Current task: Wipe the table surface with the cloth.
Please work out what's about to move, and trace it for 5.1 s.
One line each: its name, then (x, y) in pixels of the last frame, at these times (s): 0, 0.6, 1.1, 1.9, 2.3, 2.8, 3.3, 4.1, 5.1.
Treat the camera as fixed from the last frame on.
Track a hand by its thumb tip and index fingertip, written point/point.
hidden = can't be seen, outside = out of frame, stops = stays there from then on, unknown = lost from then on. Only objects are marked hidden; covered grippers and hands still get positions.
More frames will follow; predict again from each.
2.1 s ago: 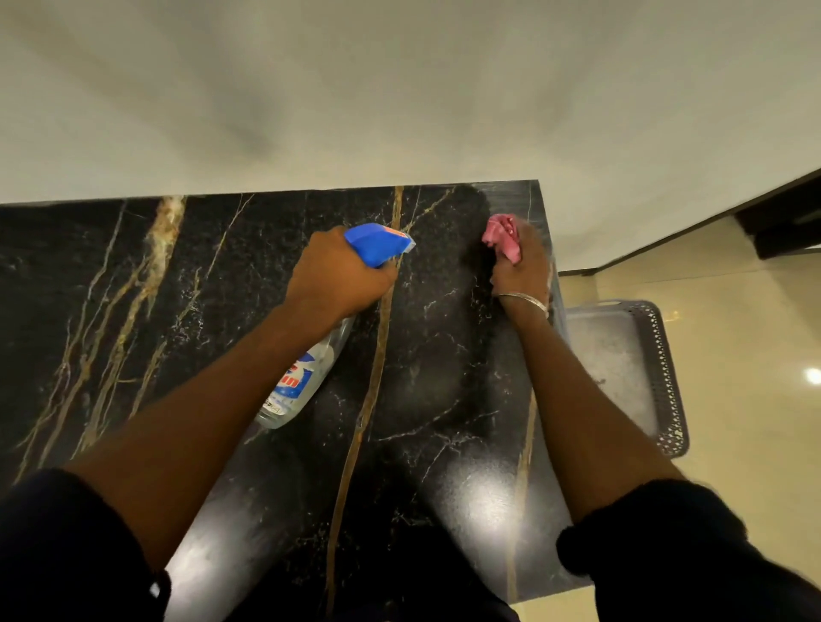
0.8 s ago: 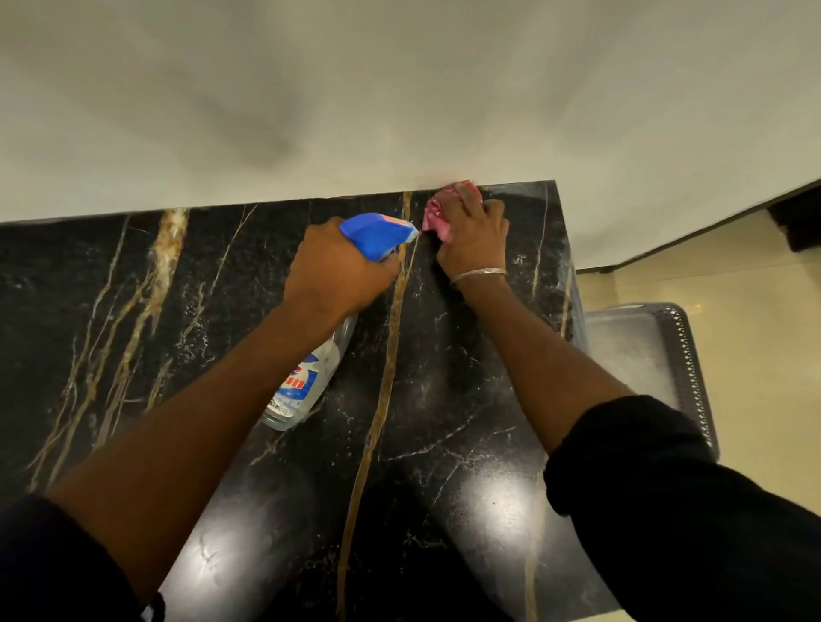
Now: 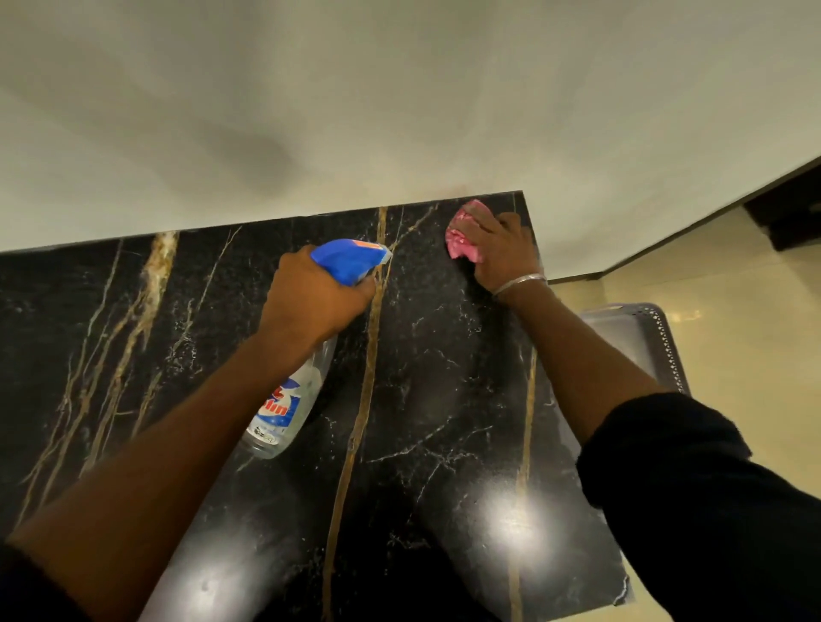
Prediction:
clear spray bottle with blue nozzle: (310, 346) (329, 408) (342, 455) (363, 516) (344, 573) outside outside outside (397, 589)
pink checked cloth: (471, 231) (469, 310) (490, 366) (570, 435) (492, 503) (606, 567) outside (604, 596) (580, 553)
left hand: (368, 271)/(347, 263) (389, 324)/(366, 323) (398, 366)/(374, 367) (428, 428)/(401, 425) (410, 481)/(386, 477) (416, 602)/(395, 589) outside outside (479, 515)/(444, 484)
right hand: (483, 262)/(461, 230) (471, 345)/(457, 309) (489, 399)/(480, 362) (562, 477)/(562, 432) (478, 539)/(481, 498) (596, 599)/(603, 558) outside (598, 621)/(599, 585) (577, 585)/(572, 532)

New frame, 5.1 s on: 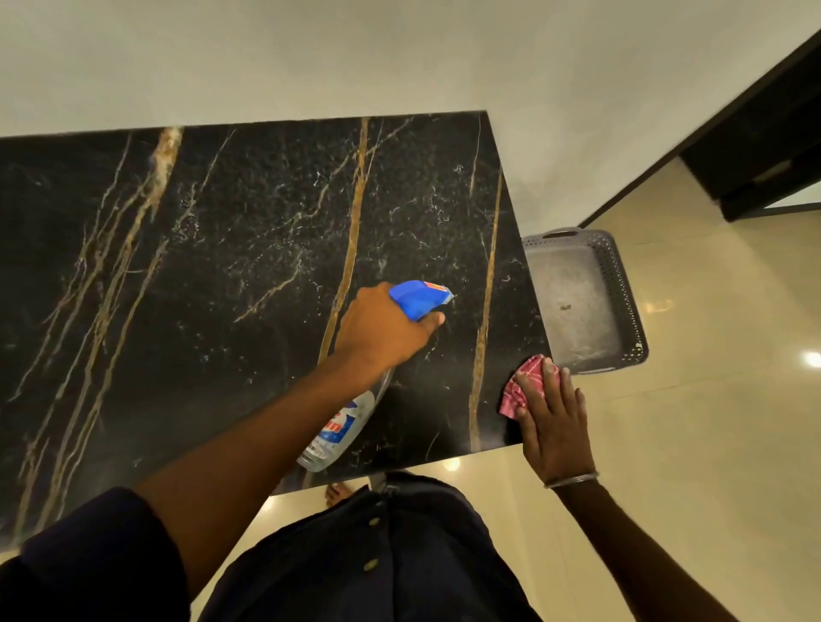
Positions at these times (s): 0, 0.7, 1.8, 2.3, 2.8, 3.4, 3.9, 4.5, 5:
clear spray bottle with blue nozzle: (372, 375) (374, 283) (351, 197) (249, 192) (191, 175) (170, 191) (81, 186) (47, 201) outside
pink checked cloth: (527, 386) (492, 207) (473, 124) (414, 132) (299, 143) (409, 127) (242, 137) (301, 134) (236, 133)
left hand: (438, 310)/(411, 300) (431, 222)/(410, 223) (392, 136)/(382, 147) (289, 125)/(285, 123) (232, 96)/(237, 109) (212, 126)/(201, 130) (114, 111)/(117, 115) (90, 127)/(89, 131) (4, 129)/outside
right hand: (523, 405)/(522, 376) (486, 224)/(486, 202) (468, 139)/(472, 123) (394, 141)/(405, 117) (290, 162)/(289, 144) (399, 137)/(410, 121) (226, 154)/(235, 127) (296, 149)/(302, 128) (220, 156)/(241, 125)

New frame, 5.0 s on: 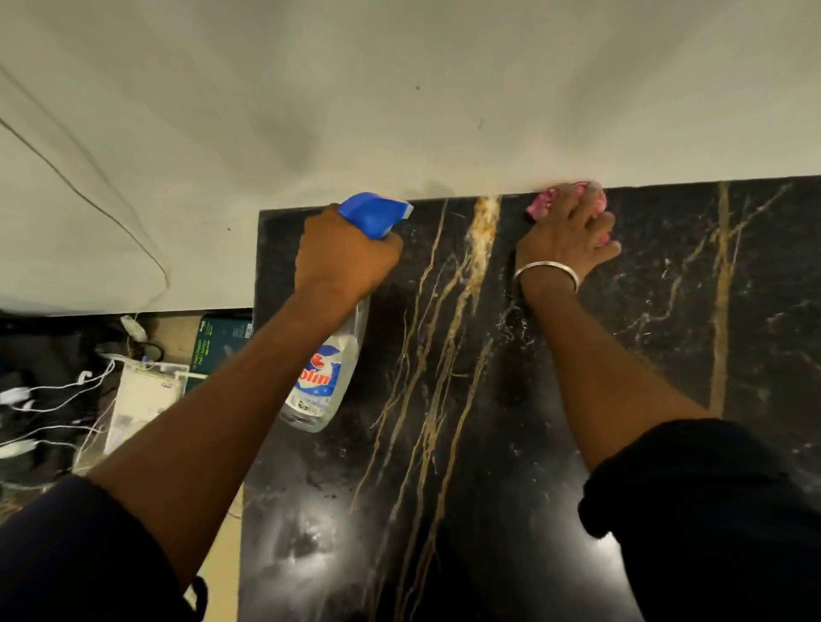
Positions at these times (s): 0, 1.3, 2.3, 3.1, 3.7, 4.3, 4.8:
clear spray bottle with blue nozzle: (339, 313) (146, 339) (94, 470) (62, 594) (99, 619) outside outside
pink checked cloth: (568, 208) (309, 229) (247, 313) (238, 450) (240, 332) (229, 589) (241, 402)
left hand: (386, 231)/(372, 230) (184, 257)/(168, 258) (139, 388)/(123, 392) (119, 489)/(80, 516) (143, 517)/(116, 534) (125, 619)/outside outside
right hand: (543, 234)/(574, 196) (289, 257)/(309, 215) (254, 338)/(246, 302) (245, 480)/(231, 438) (244, 359)/(240, 327) outside/(221, 581) (250, 422)/(237, 392)

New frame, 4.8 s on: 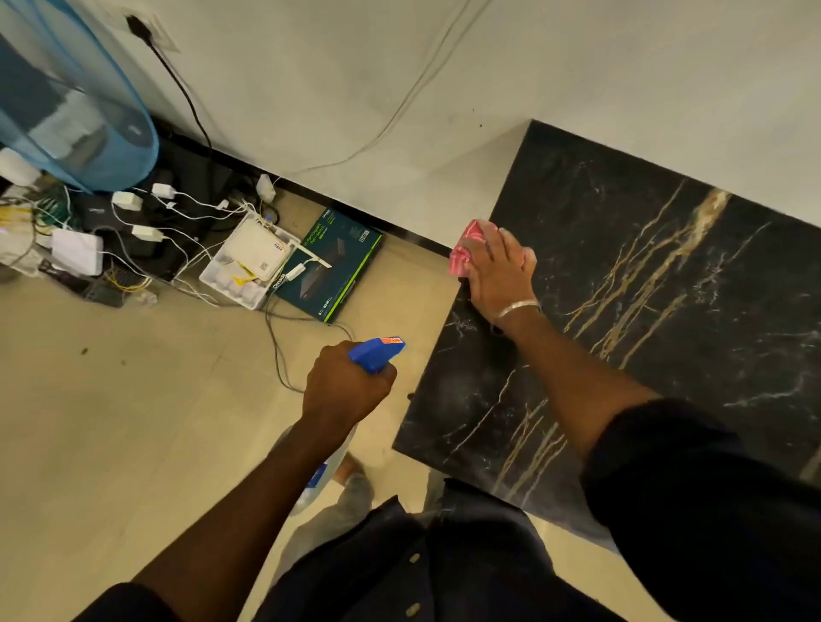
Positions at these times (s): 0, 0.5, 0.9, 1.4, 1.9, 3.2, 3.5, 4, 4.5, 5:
clear spray bottle with blue nozzle: (336, 423) (345, 457) (328, 538) (390, 535) (360, 532) (551, 547) (565, 555) (623, 558) (716, 607) outside
pink checked cloth: (473, 250) (438, 355) (425, 421) (579, 489) (487, 454) (623, 500) (618, 505) (816, 585) (736, 544) outside
left hand: (386, 363)/(370, 370) (398, 395)/(385, 403) (403, 471)/(381, 473) (464, 489)/(443, 490) (433, 481)/(413, 478) (618, 497)/(592, 480) (649, 517)/(616, 494) (722, 526)/(674, 495) (803, 564)/(740, 529) outside
right hand: (475, 268)/(471, 242) (428, 396)/(424, 351) (401, 455)/(400, 413) (553, 515)/(577, 486) (457, 487)/(478, 443) (599, 522)/(618, 493) (602, 530)/(611, 499) (794, 594)/(817, 579) (725, 575)/(725, 537) outside

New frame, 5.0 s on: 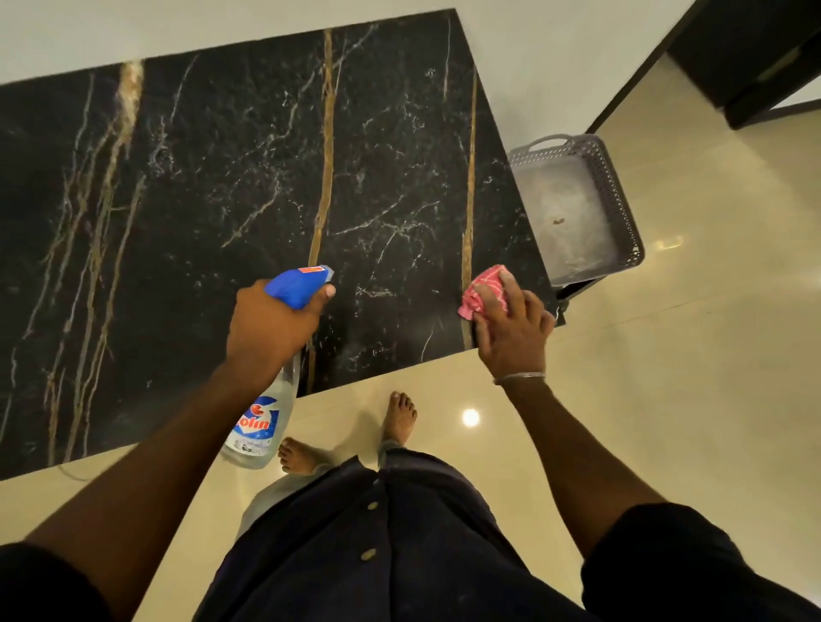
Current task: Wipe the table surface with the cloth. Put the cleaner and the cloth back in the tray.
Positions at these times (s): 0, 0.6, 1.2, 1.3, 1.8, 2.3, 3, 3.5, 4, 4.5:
clear spray bottle with blue nozzle: (272, 369) (122, 341) outside outside outside (43, 235) (127, 238) (128, 214) (401, 27) (633, 68)
pink checked cloth: (486, 294) (470, 231) (172, 141) (123, 145) (31, 251) (290, 138) (403, 232) (363, 257) (510, 176) (606, 198)
left hand: (325, 287)/(306, 291) (162, 240)/(150, 244) outside outside outside (48, 133)/(37, 146) (132, 127)/(126, 140) (136, 102)/(142, 125) outside (693, 14)/(634, 58)
right hand: (479, 320)/(484, 292) (451, 246)/(473, 227) (167, 168)/(176, 141) (119, 170)/(125, 143) (46, 280)/(27, 253) (290, 162)/(289, 136) (397, 263)/(400, 228) (377, 227)/(350, 238) (519, 167)/(511, 164) (609, 189)/(611, 193)

